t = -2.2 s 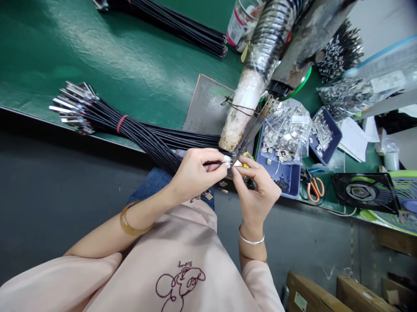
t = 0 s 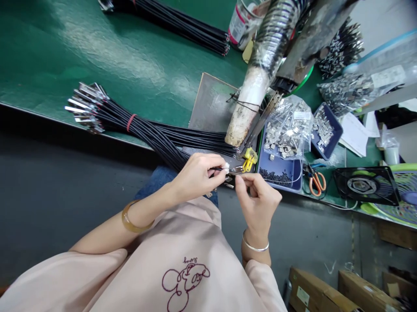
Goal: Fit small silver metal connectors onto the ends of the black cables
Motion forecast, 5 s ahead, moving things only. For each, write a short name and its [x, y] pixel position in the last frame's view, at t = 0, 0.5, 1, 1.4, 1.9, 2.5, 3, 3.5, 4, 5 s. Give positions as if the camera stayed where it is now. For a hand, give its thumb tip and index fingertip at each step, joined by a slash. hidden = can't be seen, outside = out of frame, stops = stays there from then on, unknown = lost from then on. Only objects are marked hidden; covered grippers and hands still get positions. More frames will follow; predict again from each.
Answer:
small silver metal connector: [233, 172] [237, 174] [238, 169] [238, 168] [234, 170] [239, 169] [238, 164] [239, 163] [238, 178] hidden
left hand: [224, 170]/[221, 178] [226, 173]/[228, 176] [226, 169]/[226, 174] [226, 171]/[223, 174] [225, 172]/[221, 174] [231, 167]/[228, 175] [231, 165]/[230, 172] [233, 163]/[233, 168] [228, 176]/[228, 184] [227, 166]/[229, 172]
right hand: [238, 177]/[238, 180] [271, 172]/[266, 176] [270, 169]/[272, 172] [246, 171]/[246, 172] [238, 172]/[238, 172] [276, 179]/[284, 175] [242, 169]/[244, 171] [243, 166]/[243, 168] [266, 185]/[268, 184] [281, 166]/[285, 173]

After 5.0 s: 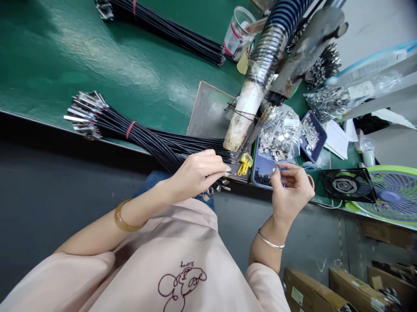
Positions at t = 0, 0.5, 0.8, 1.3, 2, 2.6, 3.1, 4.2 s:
small silver metal connector: [276, 167] [239, 171] [236, 171] [237, 171] [235, 164] stops
right hand: [275, 169]/[278, 176] [241, 177]/[243, 176] [240, 176]/[240, 176] [241, 181]/[246, 180] [237, 175]/[239, 179] [235, 177]/[237, 180] [239, 173]/[239, 174] [239, 171]/[238, 172]

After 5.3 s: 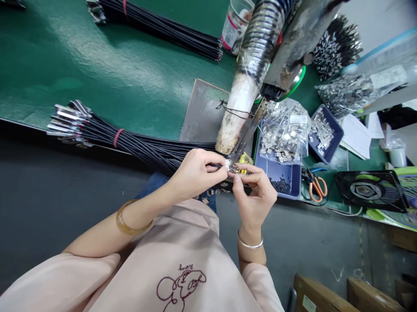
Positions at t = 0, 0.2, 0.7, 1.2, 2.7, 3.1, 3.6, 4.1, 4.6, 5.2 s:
small silver metal connector: [233, 168] [233, 170] [234, 168] [233, 169] [231, 176] [229, 178] [229, 173] [226, 174] [226, 174] [231, 176]
thin silver solder wire: hidden hidden hidden hidden [273, 191] [272, 185] [270, 179] stops
left hand: [227, 169]/[229, 177] [225, 171]/[230, 178] [226, 169]/[230, 176] [226, 171]/[229, 178] [215, 177]/[214, 186] [215, 180]/[216, 185] [218, 176]/[217, 181] [217, 178]/[214, 184] [215, 179]/[209, 183] [223, 175]/[221, 181]
right hand: [236, 177]/[236, 181] [235, 177]/[235, 181] [234, 175]/[233, 177] [234, 175]/[233, 179] [227, 186]/[228, 188] [247, 182]/[240, 187] [267, 169]/[267, 173] [233, 175]/[227, 180] [230, 175]/[227, 182] [282, 197]/[288, 194]

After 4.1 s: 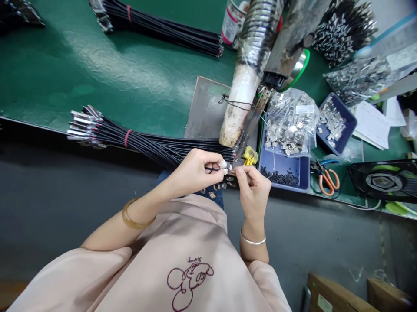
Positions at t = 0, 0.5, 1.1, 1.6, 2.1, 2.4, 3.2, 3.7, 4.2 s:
left hand: [221, 172]/[219, 178] [220, 172]/[214, 177] [227, 168]/[226, 175] [229, 169]/[228, 176] [227, 167]/[226, 174] stops
right hand: [238, 169]/[232, 174] [235, 168]/[232, 176] [287, 186]/[294, 183] [239, 172]/[236, 175] [275, 182]/[284, 174] [240, 173]/[242, 172] [237, 169]/[238, 171] [237, 165]/[237, 169] [239, 168]/[238, 173]

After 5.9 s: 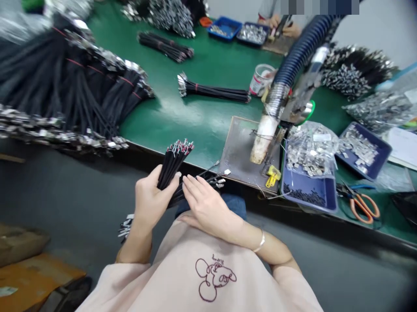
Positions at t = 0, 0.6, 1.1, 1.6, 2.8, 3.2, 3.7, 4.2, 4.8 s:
bundle of black cables with red band: [162, 187] [35, 210] [116, 134] [194, 153] [197, 153] [199, 157] [194, 156] [198, 158] [200, 160]
left hand: [178, 176]/[171, 182] outside [29, 98]/[56, 124] [218, 167]/[210, 171] [237, 175]/[231, 154] [239, 172]/[233, 157] [238, 170]/[235, 153] [236, 162]/[238, 157] [242, 162]/[243, 158]
right hand: [179, 220]/[181, 187] [150, 215]/[146, 216] [174, 117]/[173, 125] [217, 174]/[211, 158] unknown

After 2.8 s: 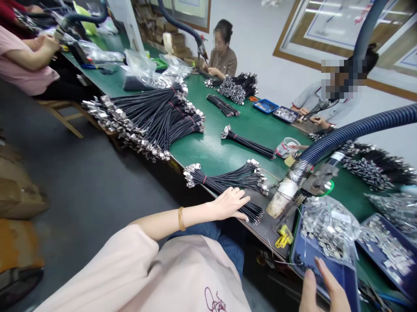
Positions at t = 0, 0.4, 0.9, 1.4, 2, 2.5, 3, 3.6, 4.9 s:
bundle of black cables with red band: [222, 185] [221, 189] [216, 186] [218, 189] [220, 191] [221, 191] [225, 193] stops
small silver metal connector: hidden hidden hidden hidden hidden hidden [313, 252] [293, 245] [283, 237]
left hand: [249, 220]/[249, 197] [253, 218]/[250, 201] [251, 215]/[252, 197] [253, 207]/[255, 203] [258, 209]/[259, 205] [259, 218]/[258, 218] [262, 225]/[261, 227] [268, 232]/[266, 234] [271, 235]/[268, 240]

